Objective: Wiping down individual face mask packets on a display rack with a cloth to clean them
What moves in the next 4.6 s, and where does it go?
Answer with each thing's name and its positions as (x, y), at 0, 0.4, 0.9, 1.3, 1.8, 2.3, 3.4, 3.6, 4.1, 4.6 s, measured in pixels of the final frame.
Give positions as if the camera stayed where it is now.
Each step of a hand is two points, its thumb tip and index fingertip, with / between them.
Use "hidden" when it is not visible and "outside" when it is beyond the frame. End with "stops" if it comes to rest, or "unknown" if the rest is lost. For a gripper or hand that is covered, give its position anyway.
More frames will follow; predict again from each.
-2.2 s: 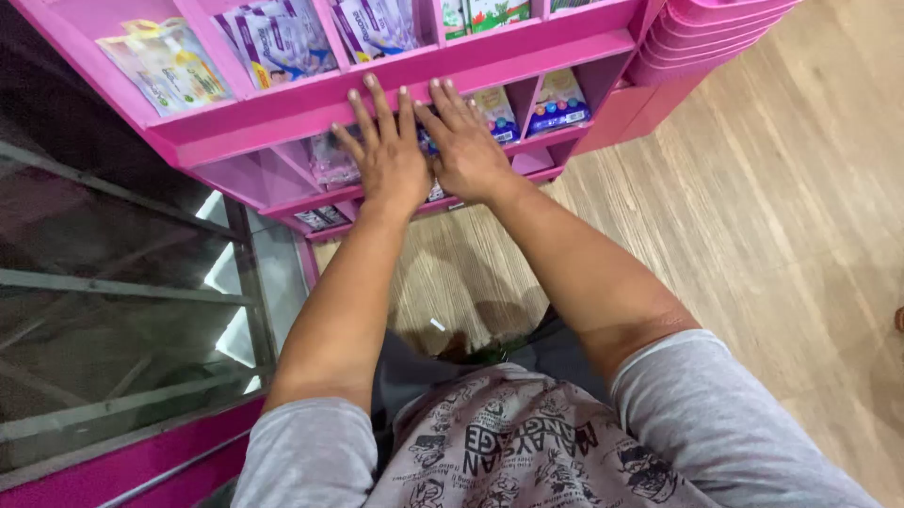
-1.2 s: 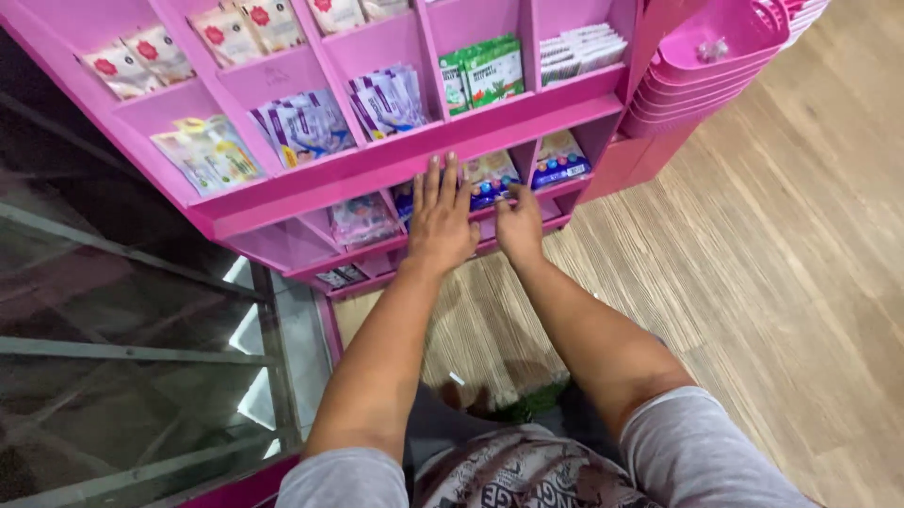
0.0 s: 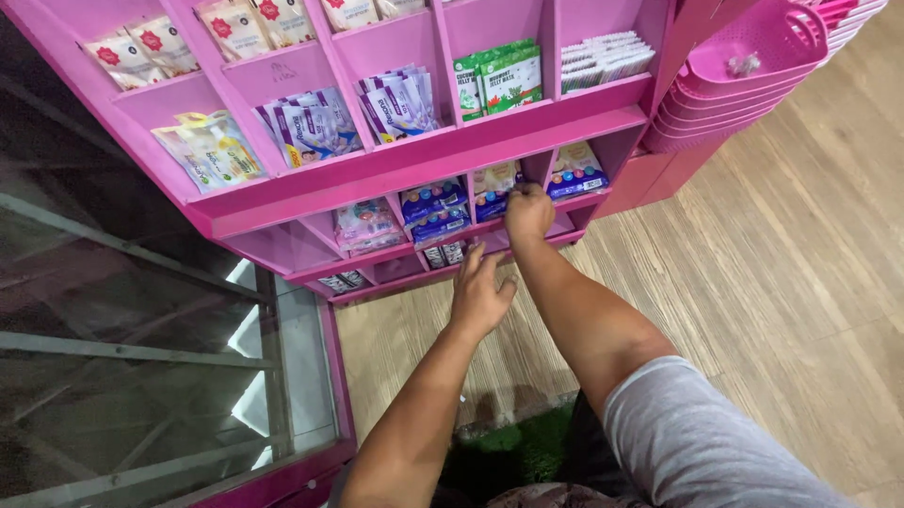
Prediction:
yellow and blue baby wipes pack: (496, 190) (499, 192) (502, 194) (514, 208) (512, 210) (513, 197) (510, 192) (508, 193) (503, 203) (493, 207)
left hand: (512, 282)/(504, 255) (510, 245)/(502, 239) (499, 237)/(499, 236) (511, 227)/(503, 237) (501, 235)/(497, 239) (498, 197)/(514, 220) (516, 221)/(509, 203) (522, 224)/(516, 205) (483, 230)/(479, 224) (438, 248)/(436, 242)
right hand: (517, 192)/(515, 188) (524, 209)/(524, 204) (523, 198)/(525, 196) (549, 247)/(554, 246) (514, 233)/(537, 208) (505, 249)/(513, 218) (533, 172)/(510, 181) (511, 204)/(518, 208) (496, 222)/(501, 216) (461, 231)/(461, 233)

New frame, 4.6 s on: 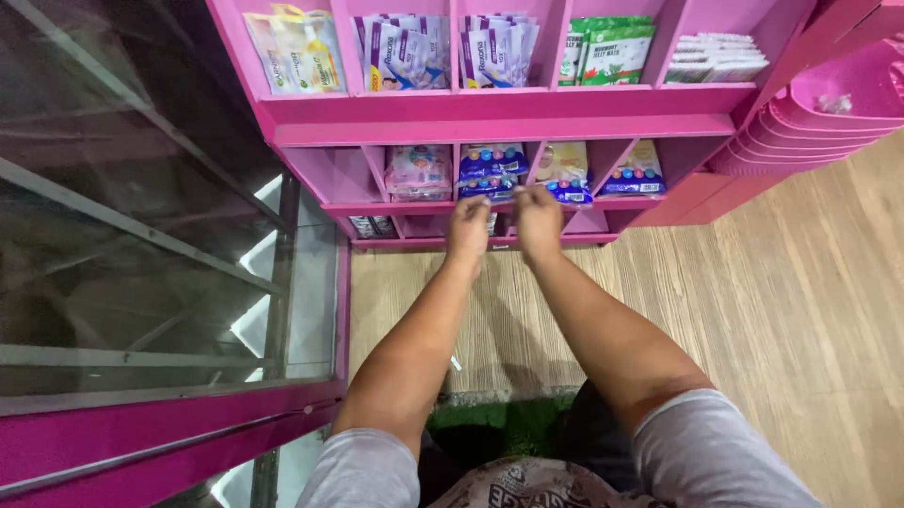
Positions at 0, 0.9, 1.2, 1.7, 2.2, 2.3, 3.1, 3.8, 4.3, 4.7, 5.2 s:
pink wipes pack with orange top: (418, 172) (425, 164) (427, 167) (426, 168) (412, 212) (398, 237) (345, 191) (350, 175) stops
blue baby wipes pack: (489, 186) (489, 186) (489, 186) (489, 186) (489, 186) (489, 186) (489, 186) (477, 184) (487, 170) (490, 166) (494, 165)
left hand: (487, 202)/(484, 197) (421, 171)/(418, 180) (415, 170)/(416, 173) (426, 168)/(425, 179) (400, 263)/(397, 262) (382, 287)/(381, 286) (360, 187)/(337, 210) (424, 204)/(424, 203) (477, 204)/(466, 178) (489, 210)/(483, 176) (502, 214)/(483, 180)
right hand: (513, 191)/(512, 194) (468, 194)/(462, 207) (472, 200)/(468, 212) (472, 203)/(468, 213) (403, 216)/(418, 201) (394, 252)/(417, 226) (370, 229)/(375, 223) (487, 165)/(485, 182) (513, 177)/(499, 207) (543, 174)/(556, 174) (540, 181)/(540, 183)

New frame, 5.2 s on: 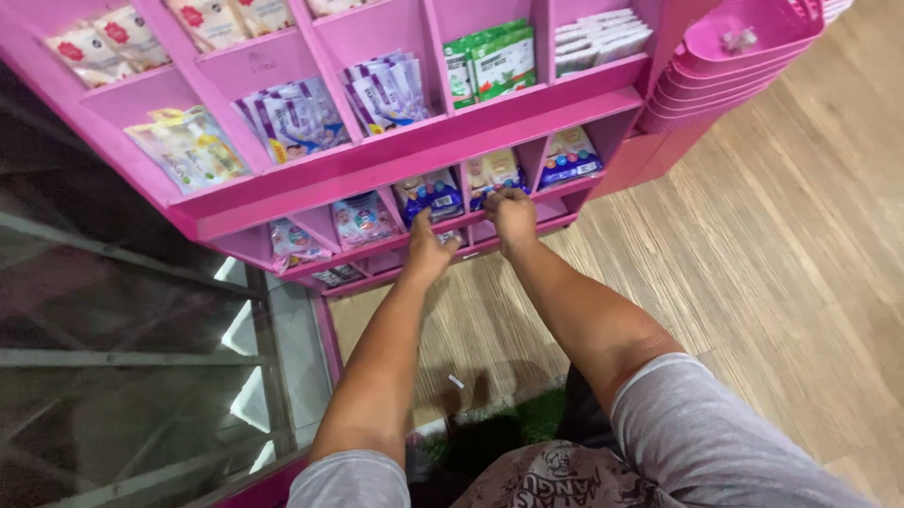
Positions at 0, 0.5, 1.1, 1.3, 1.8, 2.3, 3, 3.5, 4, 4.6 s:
yellow and blue baby wipes pack: (496, 178) (480, 200) (480, 200) (480, 200) (480, 200) (480, 200) (480, 200) (480, 200) hidden hidden
crumpled white cloth: hidden hidden hidden hidden outside outside (435, 65) (435, 123) (423, 129) outside
left hand: (458, 238)/(429, 209) (453, 240)/(430, 215) (453, 211)/(448, 186) (446, 196)/(429, 150) (434, 179)/(414, 128) (439, 189)/(416, 130) (447, 186)/(408, 139) (438, 178)/(400, 124) (440, 149)/(405, 96) outside
right hand: (487, 193)/(489, 194) (532, 197)/(546, 182) (469, 189)/(468, 164) (464, 176)/(460, 135) (468, 170)/(466, 109) (467, 163)/(468, 113) outside (441, 102)/(444, 94) (423, 117)/(409, 107) outside

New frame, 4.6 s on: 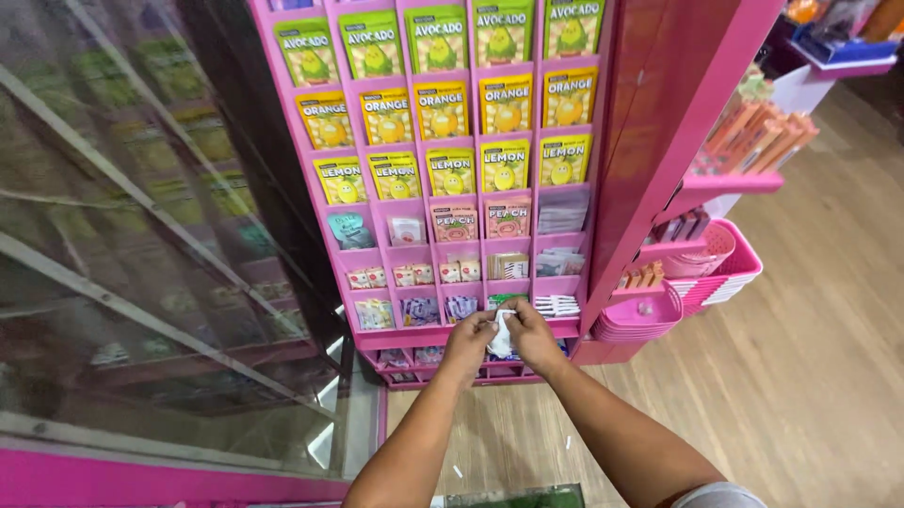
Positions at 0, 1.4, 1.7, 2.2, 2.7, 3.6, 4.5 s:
crumpled white cloth: (501, 333) (427, 24) outside outside outside outside outside
left hand: (499, 324)/(499, 313) (400, 5)/(403, 6) outside outside outside (405, 7)/outside (427, 34)/outside
right hand: (505, 312)/(496, 310) (435, 10)/outside outside outside outside outside (469, 20)/outside

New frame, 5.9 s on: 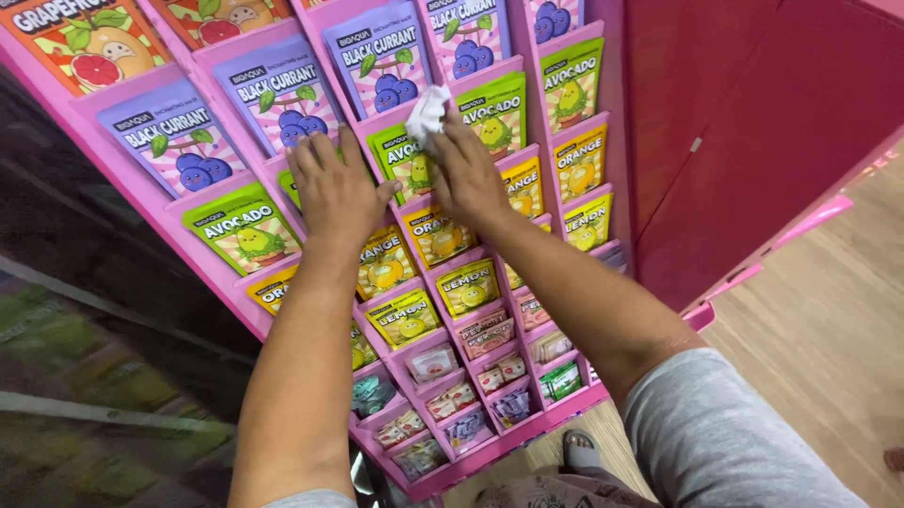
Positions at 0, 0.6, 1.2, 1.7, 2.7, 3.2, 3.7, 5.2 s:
crumpled white cloth: (428, 116) (513, 194) (366, 99) (338, 100) (227, 131) (193, 69) hidden (416, 260)
left hand: (395, 182)/(343, 125) (404, 175)/(340, 127) (396, 185)/(342, 124) (396, 194)/(343, 134) (406, 204)/(352, 137) (407, 198)/(347, 129) (389, 173)/(342, 98) (443, 313)/(430, 287)
right hand: (434, 159)/(429, 133) (506, 233)/(509, 201) (382, 166)/(372, 126) (362, 166)/(340, 126) (261, 155)/(252, 146) (187, 85)/(193, 77) (276, 3)/outside (422, 276)/(423, 277)

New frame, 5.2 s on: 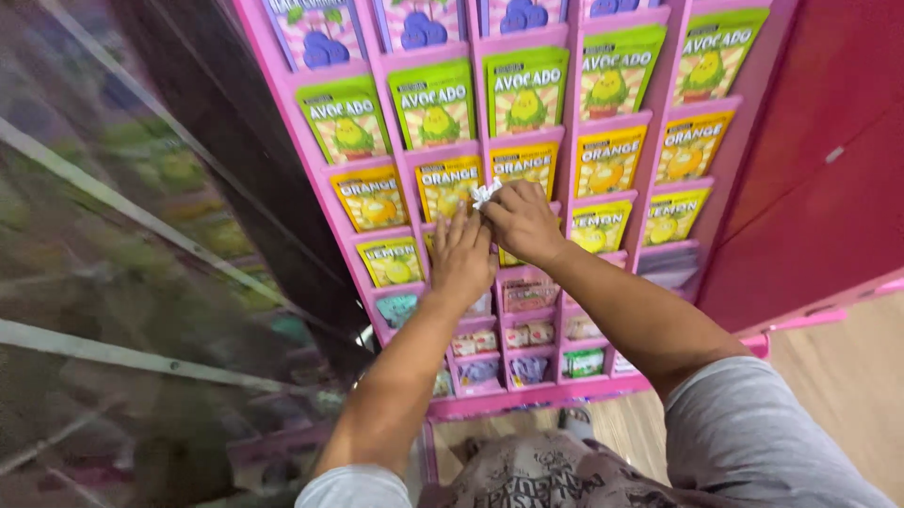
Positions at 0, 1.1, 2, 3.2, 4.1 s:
crumpled white cloth: (486, 193) (531, 221) (542, 215) hidden outside
left hand: (494, 254)/(489, 226) (489, 279)/(488, 276) (533, 284)/(530, 281) (603, 166)/(597, 123) (588, 269)/(588, 243)
right hand: (487, 210)/(488, 213) (546, 239)/(543, 227) (555, 223)/(553, 218) unknown

